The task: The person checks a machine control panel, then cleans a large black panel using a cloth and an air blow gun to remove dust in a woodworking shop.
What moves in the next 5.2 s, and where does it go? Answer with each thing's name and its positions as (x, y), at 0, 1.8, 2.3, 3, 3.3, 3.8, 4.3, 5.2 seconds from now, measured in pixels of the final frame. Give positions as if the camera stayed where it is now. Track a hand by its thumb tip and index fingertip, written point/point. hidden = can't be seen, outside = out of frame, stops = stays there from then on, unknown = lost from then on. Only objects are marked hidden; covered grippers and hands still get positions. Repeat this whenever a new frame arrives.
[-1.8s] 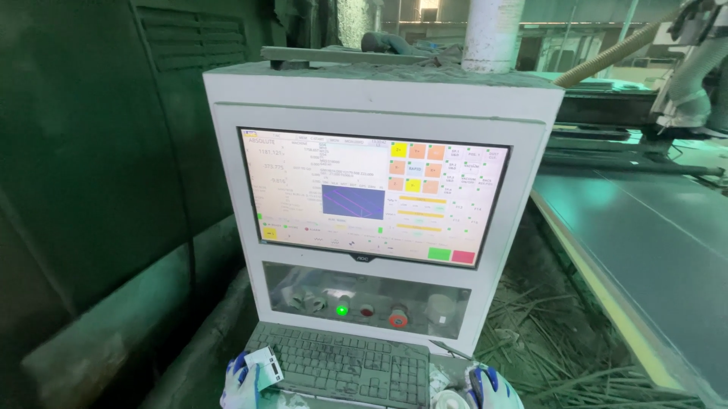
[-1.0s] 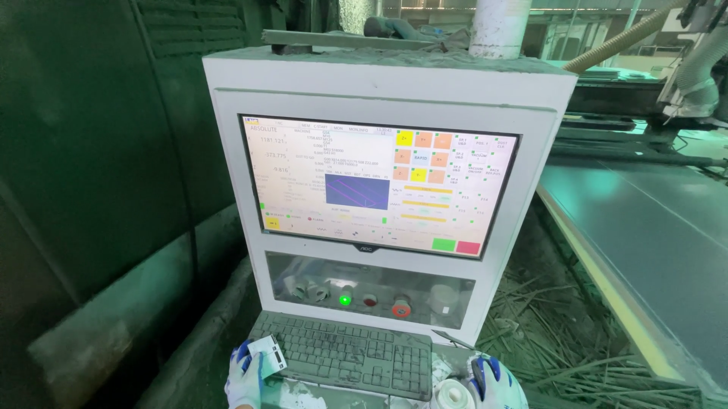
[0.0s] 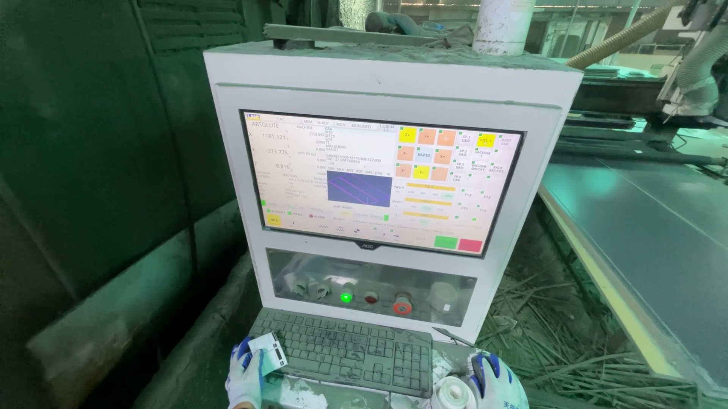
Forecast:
white label backing sheet: (268, 353) outside outside outside outside outside outside outside
left hand: (253, 346)/(244, 340) outside outside outside outside outside outside outside
right hand: (469, 378)/(471, 357) outside outside outside outside outside outside outside

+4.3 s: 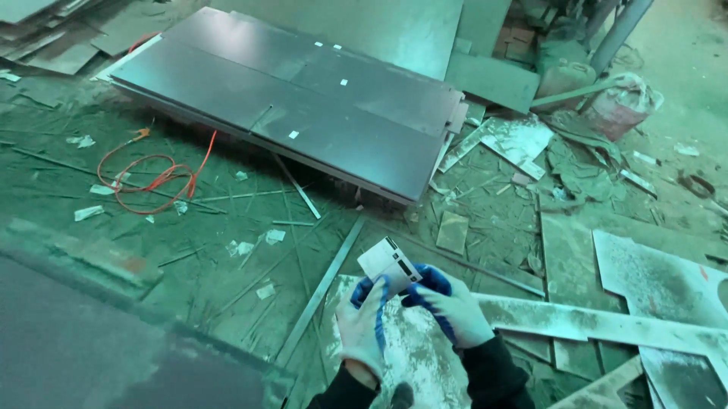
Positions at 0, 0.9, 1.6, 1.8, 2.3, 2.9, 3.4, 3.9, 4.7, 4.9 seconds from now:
white label backing sheet: (388, 266) (255, 139) (148, 173) (108, 230) outside outside (22, 240) (45, 247) (22, 245) (30, 247)
left hand: (384, 283)/(387, 277) (254, 142)/(249, 141) (152, 177)/(147, 182) (116, 229)/(113, 238) outside outside (21, 235)/(33, 234) (44, 243)/(58, 249) (24, 240)/(37, 247) (32, 240)/(46, 247)
right hand: (412, 287)/(404, 273) (264, 130)/(262, 137) (131, 117)/(127, 129) (22, 144)/(18, 160) outside outside (56, 286)/(47, 316) outside outside outside

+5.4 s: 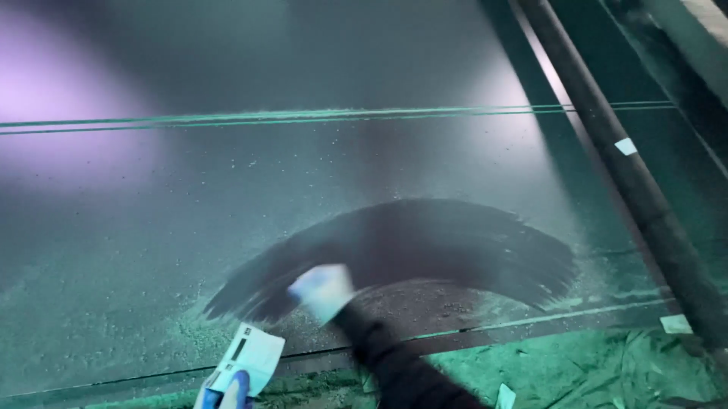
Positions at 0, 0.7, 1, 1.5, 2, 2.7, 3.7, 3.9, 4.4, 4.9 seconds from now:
white label backing sheet: (250, 359) (286, 282) (302, 317) (322, 359) (288, 387) outside outside (309, 383) (326, 337) (337, 339)
white printed sticker label: hidden hidden hidden hidden hidden hidden outside outside (412, 255) (405, 252)
left hand: (244, 369)/(236, 365) (275, 298)/(274, 290) (294, 329)/(293, 305) (312, 364)/(319, 348) (276, 394)/(294, 359) outside/(269, 392) outside (296, 373)/(305, 364) (317, 333)/(319, 328) (330, 334)/(331, 331)
right hand: (307, 287)/(312, 294) (316, 279)/(318, 278) (357, 311)/(354, 275) (347, 373)/(342, 351) (305, 393)/(293, 381) outside/(266, 399) outside outside (415, 247)/(410, 245) (404, 244)/(394, 215)

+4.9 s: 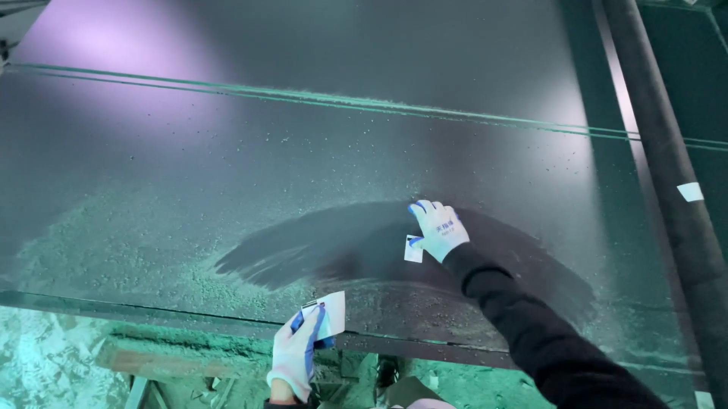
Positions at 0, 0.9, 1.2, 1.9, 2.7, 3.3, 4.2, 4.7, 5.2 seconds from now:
white label backing sheet: (326, 315) (320, 299) (338, 233) (359, 205) (357, 210) (354, 210) (354, 219) (357, 174) (419, 127)
left hand: (320, 308)/(323, 306) (312, 290)/(318, 287) (332, 231)/(336, 223) (353, 199)/(355, 193) (353, 206)/(354, 194) (348, 205)/(350, 193) (350, 215)/(350, 200) (353, 167)/(353, 162) (422, 123)/(420, 113)
right hand: (415, 242)/(412, 210) (398, 253)/(419, 230) (426, 270)/(429, 251) (391, 93)/(405, 85) (417, 95)/(426, 87) (546, 101)/(559, 101) (543, 121)/(557, 113) (361, 103)/(348, 103) (437, 136)/(444, 115)

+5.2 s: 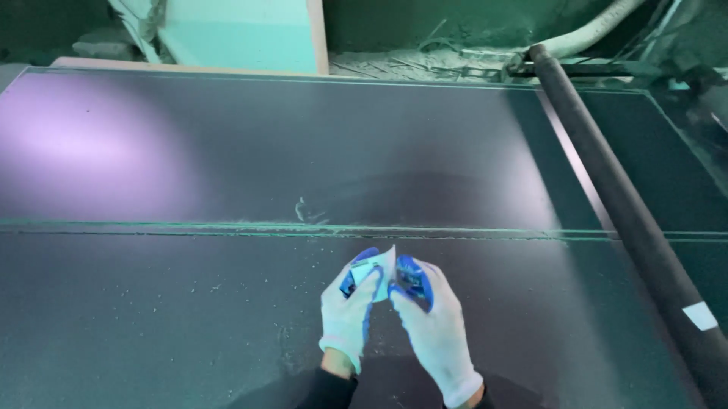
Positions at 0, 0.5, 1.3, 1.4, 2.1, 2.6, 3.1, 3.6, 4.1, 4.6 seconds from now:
white label backing sheet: (377, 274) (380, 279) (393, 295) (393, 297) (392, 297) (387, 311) (372, 306) (340, 336) stops
white printed sticker label: hidden hidden (398, 300) (400, 302) (403, 297) (402, 296) (413, 281) (433, 187) (427, 191) hidden
left hand: (378, 272)/(376, 253) (383, 276)/(379, 264) (394, 301)/(395, 286) (394, 302)/(395, 287) (392, 300)/(368, 260) (384, 302)/(380, 300) (360, 297)/(352, 298) (336, 322)/(331, 317) (339, 328)/(333, 327) (341, 325)/(334, 325)
right hand: (398, 291)/(403, 260) (406, 305)/(421, 270) (409, 305)/(391, 308) (413, 304)/(393, 314) (409, 306)/(401, 297) (402, 310)/(395, 299) (415, 294)/(410, 294) (439, 191)/(441, 196) (435, 196)/(443, 175) (410, 198)/(423, 184)

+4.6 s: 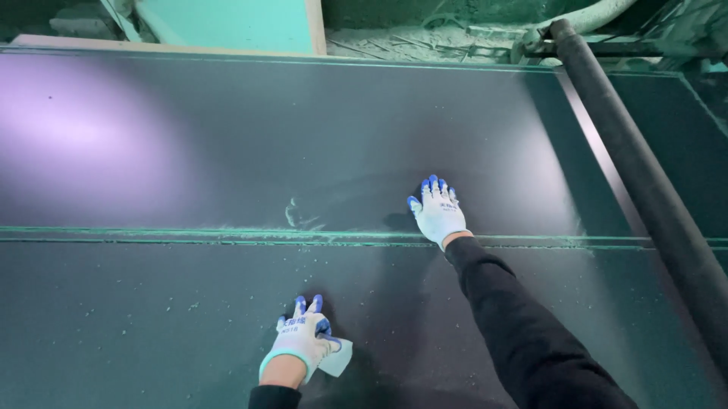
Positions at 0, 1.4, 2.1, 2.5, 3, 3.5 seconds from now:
left hand: (335, 343)/(327, 343) outside unknown
right hand: (412, 197)/(426, 180) outside unknown

